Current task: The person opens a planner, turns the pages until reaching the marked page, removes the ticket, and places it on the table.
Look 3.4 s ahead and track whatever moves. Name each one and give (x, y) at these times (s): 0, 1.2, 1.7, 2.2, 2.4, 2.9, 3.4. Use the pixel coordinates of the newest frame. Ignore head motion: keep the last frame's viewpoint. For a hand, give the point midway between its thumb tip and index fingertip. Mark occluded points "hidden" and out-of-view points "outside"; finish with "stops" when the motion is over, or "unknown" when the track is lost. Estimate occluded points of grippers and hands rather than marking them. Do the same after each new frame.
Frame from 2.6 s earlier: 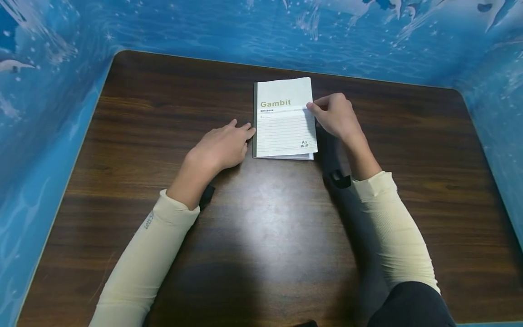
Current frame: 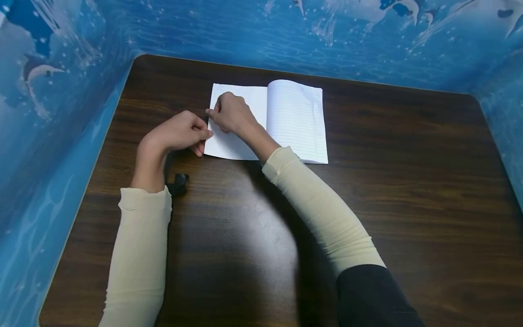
right hand: (207, 115) (307, 104) (305, 105) (314, 108) (314, 109) (318, 93) (311, 78)

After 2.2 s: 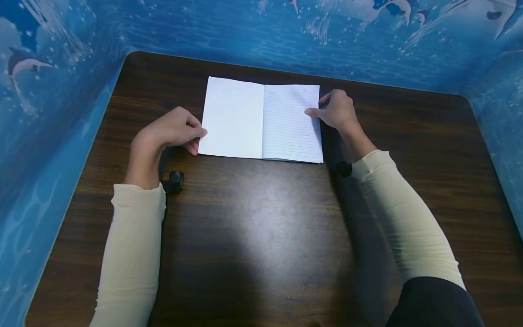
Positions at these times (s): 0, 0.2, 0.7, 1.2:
right hand: (308, 107) (308, 108) (312, 92) (305, 77)

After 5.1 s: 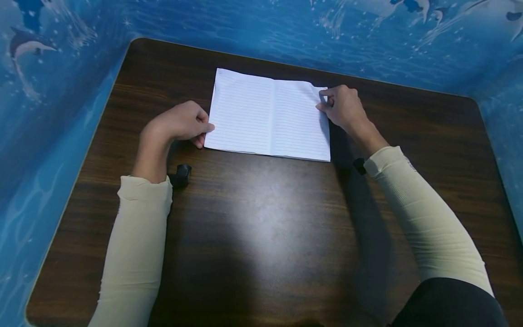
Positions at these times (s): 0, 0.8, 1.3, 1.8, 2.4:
right hand: (314, 98) (321, 95) (322, 94) (323, 85) (310, 60)

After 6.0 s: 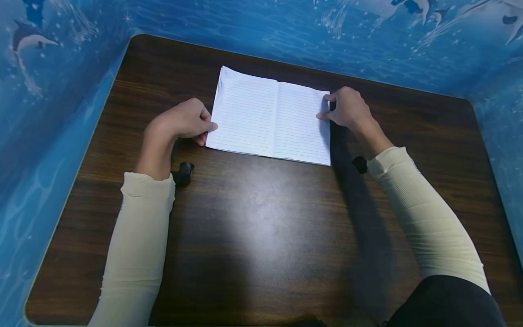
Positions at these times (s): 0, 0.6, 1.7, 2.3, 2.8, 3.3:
right hand: (317, 105) (315, 105) (324, 100) (326, 82) (311, 66) (290, 58)

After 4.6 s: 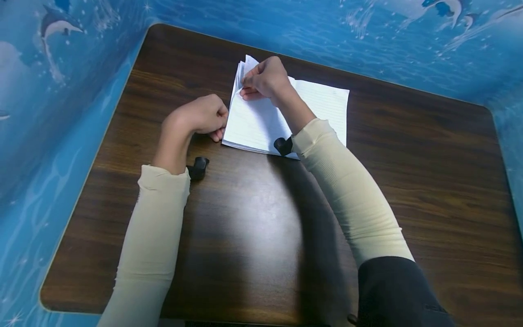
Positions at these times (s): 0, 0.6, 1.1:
right hand: (235, 82) (237, 94) (297, 98)

